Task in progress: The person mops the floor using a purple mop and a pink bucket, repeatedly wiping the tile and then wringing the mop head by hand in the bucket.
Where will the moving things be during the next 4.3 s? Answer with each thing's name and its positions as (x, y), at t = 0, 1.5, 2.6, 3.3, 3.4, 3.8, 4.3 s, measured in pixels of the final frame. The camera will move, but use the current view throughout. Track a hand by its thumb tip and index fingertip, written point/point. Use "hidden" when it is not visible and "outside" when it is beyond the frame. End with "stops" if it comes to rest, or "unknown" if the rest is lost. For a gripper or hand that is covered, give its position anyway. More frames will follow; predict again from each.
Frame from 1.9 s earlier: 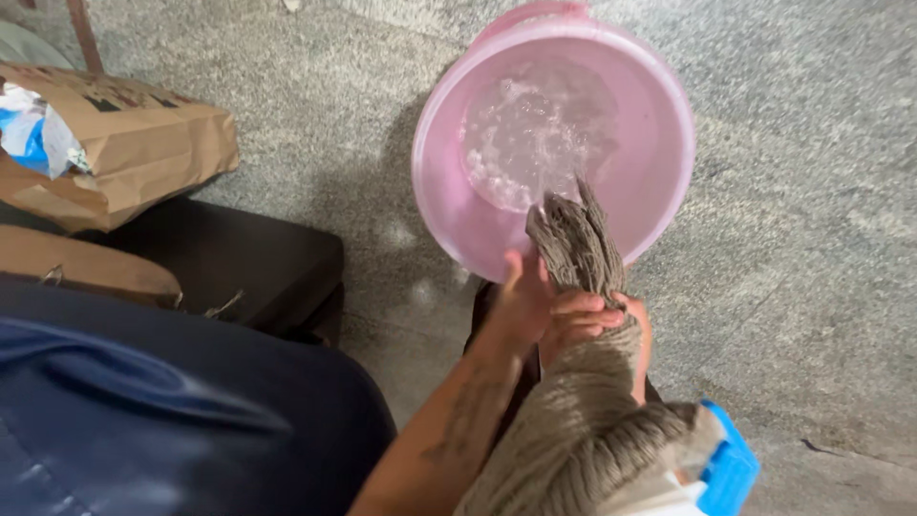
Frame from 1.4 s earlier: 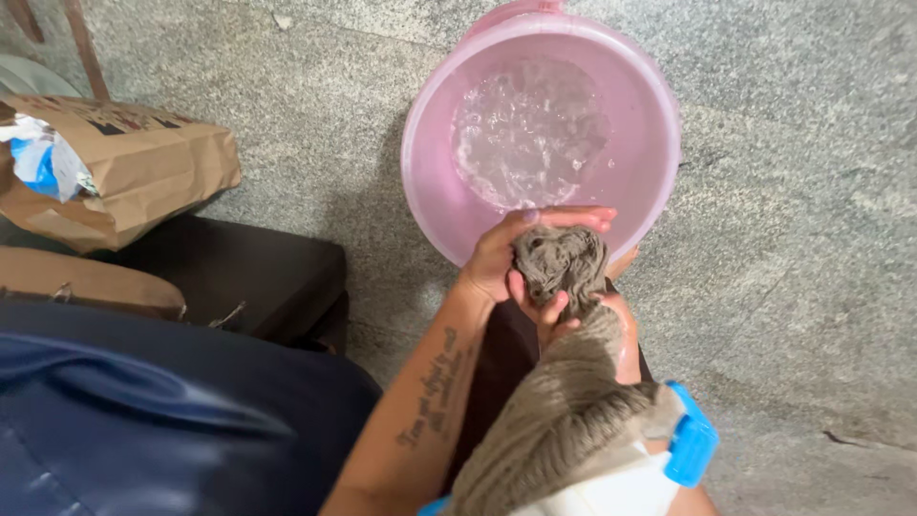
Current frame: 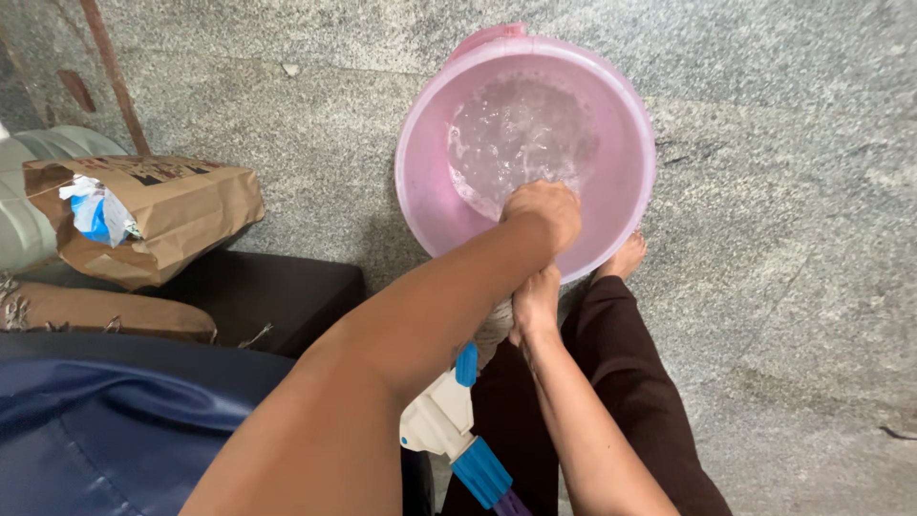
purple-handled string mop: (458, 401) (849, 285) outside hidden hidden hidden hidden
left hand: (557, 220)/(555, 216) (860, 235)/(878, 229) unknown
right hand: (528, 255)/(519, 250) outside outside outside outside outside outside

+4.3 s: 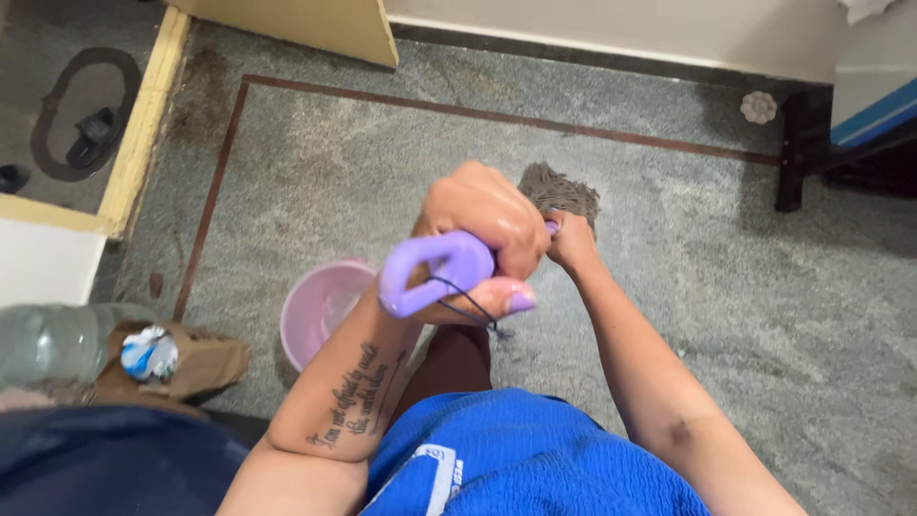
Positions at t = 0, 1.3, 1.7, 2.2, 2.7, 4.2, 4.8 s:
purple-handled string mop: (523, 236) (449, 50) (662, 51) (662, 98) (457, 72) (528, 101) (263, 153)
left hand: (531, 295)/(491, 281) outside outside outside/(610, 5) outside/(383, 40) (458, 47)/(454, 71) (118, 163)/(167, 190)
right hand: (538, 234)/(543, 226) (468, 100)/(468, 96) (653, 96)/(663, 94) (650, 145)/(664, 157) (463, 111)/(485, 106) (532, 132)/(552, 134) (302, 177)/(304, 165)

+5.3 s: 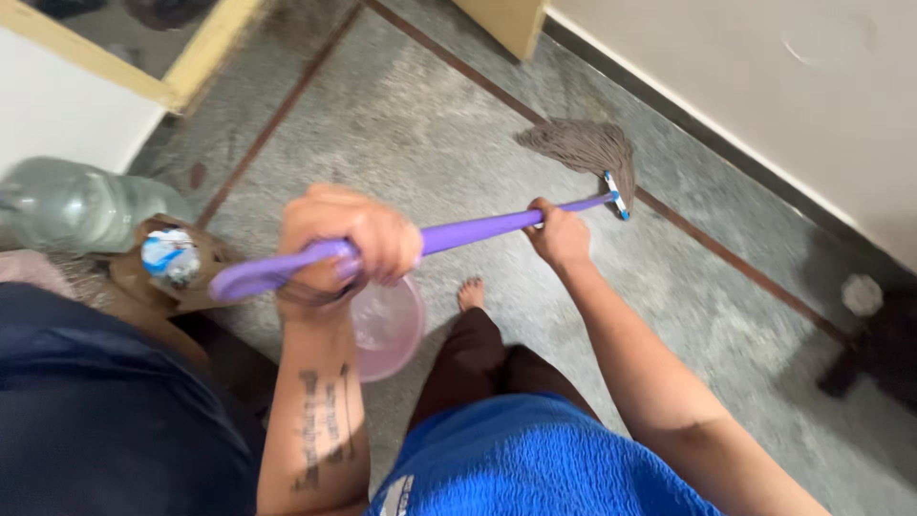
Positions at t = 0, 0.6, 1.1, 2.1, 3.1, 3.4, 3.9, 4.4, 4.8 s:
purple-handled string mop: (494, 225) (688, 429) (481, 292) (395, 193) (279, 7) (251, 33) (134, 197) (122, 226) (156, 207)
left hand: (356, 270)/(371, 281) (689, 486)/(663, 473) (372, 454)/(372, 435) (174, 176)/(214, 200) outside/(163, 24) (72, 15)/(151, 60) outside/(26, 222) outside outside
right hand: (522, 227)/(533, 215) (662, 395)/(678, 393) (484, 255)/(511, 249) (455, 186)/(463, 185) (335, 35)/(348, 30) (303, 60)/(314, 51) (201, 225)/(204, 208) (195, 240)/(206, 227) (244, 209)/(256, 198)

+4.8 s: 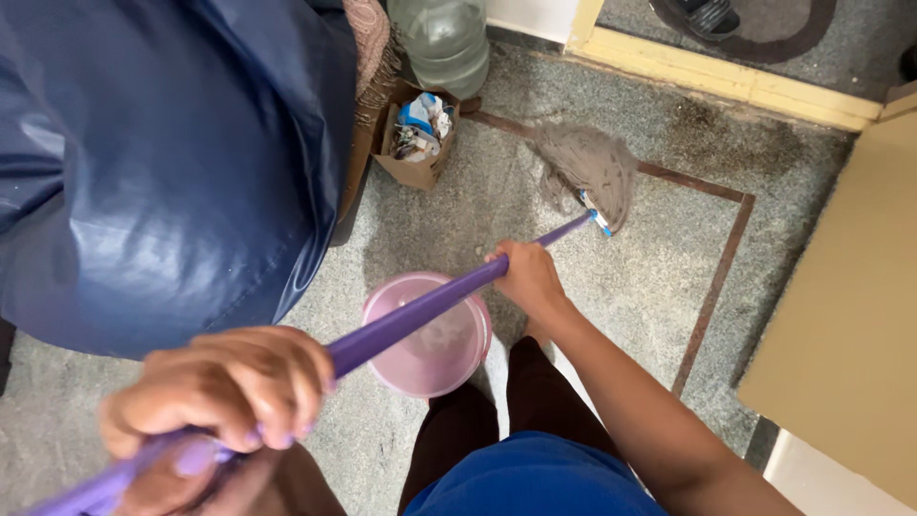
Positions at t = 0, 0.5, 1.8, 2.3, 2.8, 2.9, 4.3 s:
purple-handled string mop: (458, 288) (450, 213) (625, 316) (535, 397) (548, 358) (573, 341) outside
left hand: (213, 452)/(239, 460) (395, 363)/(403, 369) (531, 430)/(518, 430) outside outside outside outside
right hand: (483, 254)/(497, 258) (457, 188)/(467, 181) (653, 262)/(656, 267) (603, 273)/(610, 274) (548, 290)/(556, 300) (565, 278)/(572, 287) (912, 3)/outside

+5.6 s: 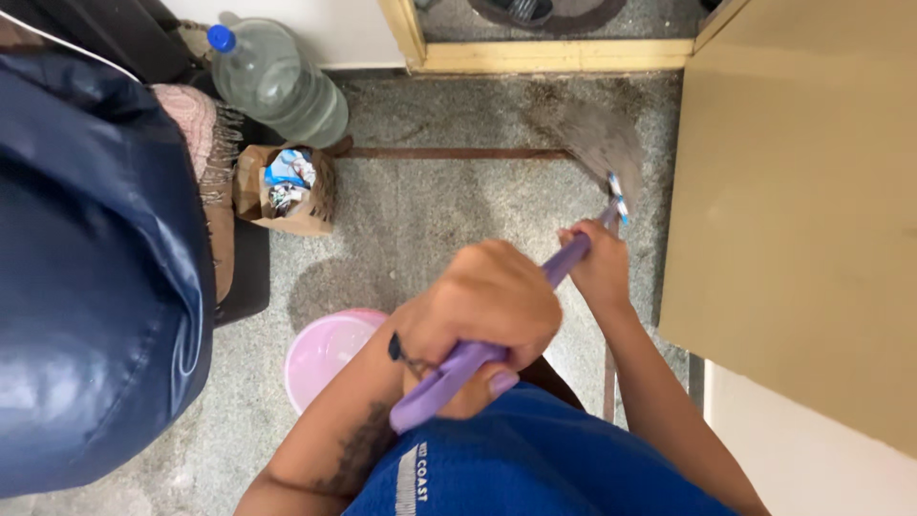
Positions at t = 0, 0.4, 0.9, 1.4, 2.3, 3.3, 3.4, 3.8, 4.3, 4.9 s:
purple-handled string mop: (567, 258) (511, 284) (500, 360) (519, 414) (263, 407) outside outside outside outside (264, 472)
left hand: (516, 375)/(484, 360) (378, 351)/(401, 351) (371, 430)/(385, 420) (429, 413)/(425, 417) outside outside outside outside outside outside
right hand: (559, 235)/(568, 237) (546, 255)/(554, 262) (540, 326)/(551, 337) (546, 390)/(552, 403) (318, 342)/(328, 331) (282, 420)/(295, 409) (258, 450)/(272, 439) outside/(246, 515) (248, 429)/(242, 428) (346, 363)/(338, 357)

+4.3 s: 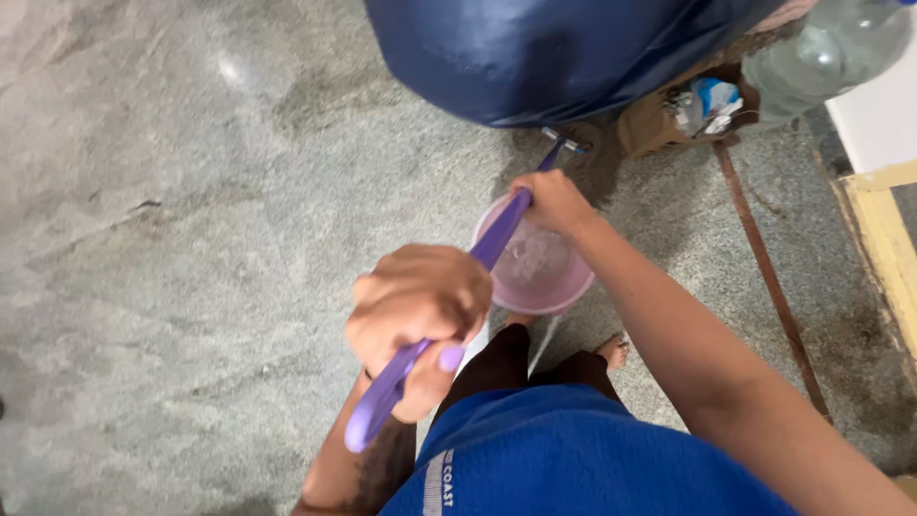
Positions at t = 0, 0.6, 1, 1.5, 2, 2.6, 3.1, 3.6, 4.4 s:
purple-handled string mop: (504, 226) (603, 289) (746, 431) (616, 356) (454, 212) (562, 265) (583, 267) (579, 255) (569, 288)
left hand: (460, 346)/(441, 350) (577, 404)/(536, 373) outside/(740, 513) (562, 413)/(547, 403) (288, 279)/(304, 276) (459, 294)/(454, 288) (498, 304)/(497, 292) (499, 296)/(496, 285) (517, 323)/(511, 303)
right hand: (513, 205)/(511, 198) (610, 273)/(612, 261) (707, 395)/(714, 393) (625, 327)/(632, 335) (505, 204)/(508, 195) (594, 256)/(598, 253) (593, 263)/(617, 253) (592, 262)/(618, 253) (593, 285)/(597, 285)

